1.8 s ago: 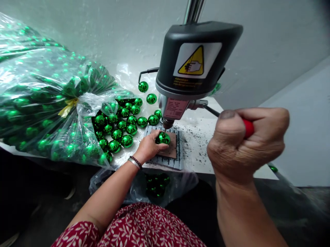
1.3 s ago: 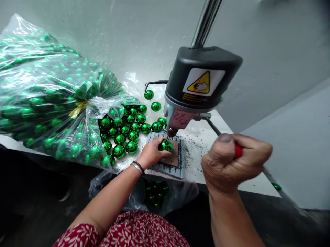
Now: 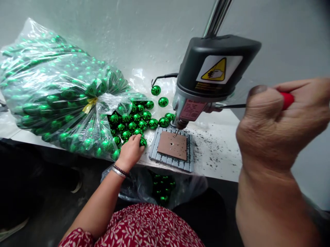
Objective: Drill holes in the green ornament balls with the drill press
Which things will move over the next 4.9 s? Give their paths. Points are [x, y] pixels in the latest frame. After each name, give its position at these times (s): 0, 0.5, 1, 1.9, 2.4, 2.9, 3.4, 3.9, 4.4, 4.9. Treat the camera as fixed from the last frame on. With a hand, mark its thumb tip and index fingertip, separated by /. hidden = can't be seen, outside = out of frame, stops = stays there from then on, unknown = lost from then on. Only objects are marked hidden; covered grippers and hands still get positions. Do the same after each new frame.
drill press lever with red knob: [285, 101] [285, 100] [284, 99] [286, 100] [271, 123] [255, 136] [235, 146] [286, 101] stops
shiny green ornament ball: [141, 142] [153, 142] [167, 139] [178, 139] [177, 140] [176, 139] [175, 140] [175, 158] hidden hidden
shiny green ornament ball: hidden hidden [140, 137] [140, 137] [140, 137] [140, 137] [140, 137] [140, 137] [143, 137] [163, 137]
left hand: [144, 147]/[144, 137] [155, 146]/[153, 133] [169, 141]/[164, 133] [179, 147]/[176, 132] [179, 147]/[176, 133] [178, 148]/[176, 134] [178, 148]/[176, 133] [176, 164]/[174, 143] [145, 142]/[144, 131] [165, 137]/[165, 133]
right hand: [261, 88]/[258, 97] [260, 87]/[259, 95] [265, 85]/[262, 92] [265, 87]/[263, 93] [250, 111]/[249, 115] [238, 126]/[239, 127] [224, 137]/[225, 138] [260, 88]/[259, 95] [259, 90]/[257, 96] [266, 87]/[261, 96]

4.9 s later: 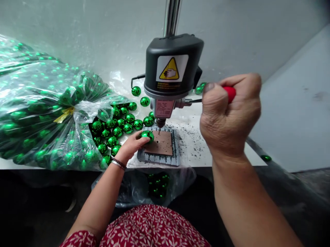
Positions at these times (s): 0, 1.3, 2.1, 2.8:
drill press lever with red knob: [228, 94] [229, 96] [225, 49] [230, 95]
shiny green ornament ball: [147, 137] [155, 137] [156, 137] [159, 139]
left hand: [149, 138]/[149, 133] [158, 143]/[157, 132] [159, 144]/[159, 132] [162, 146]/[160, 131]
right hand: [211, 83]/[213, 90] [212, 86]/[213, 91] [214, 40]/[212, 49] [213, 85]/[215, 91]

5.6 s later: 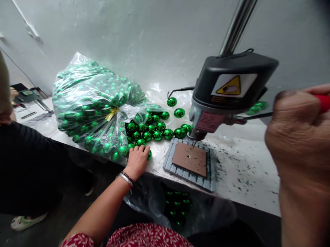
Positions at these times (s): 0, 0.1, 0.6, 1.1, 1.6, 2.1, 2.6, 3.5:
drill press lever with red knob: hidden [326, 103] [320, 102] [323, 104] [326, 106] [323, 105] [322, 104] [305, 141]
shiny green ornament ball: [146, 154] [149, 153] [176, 147] [174, 148] [174, 151] [184, 150] [192, 153] [193, 152]
left hand: [146, 160]/[149, 148] [150, 159]/[152, 147] [178, 145]/[176, 144] [170, 145]/[177, 145] [179, 153]/[176, 143] [189, 157]/[185, 144] [195, 162]/[195, 147] [196, 162]/[195, 147]

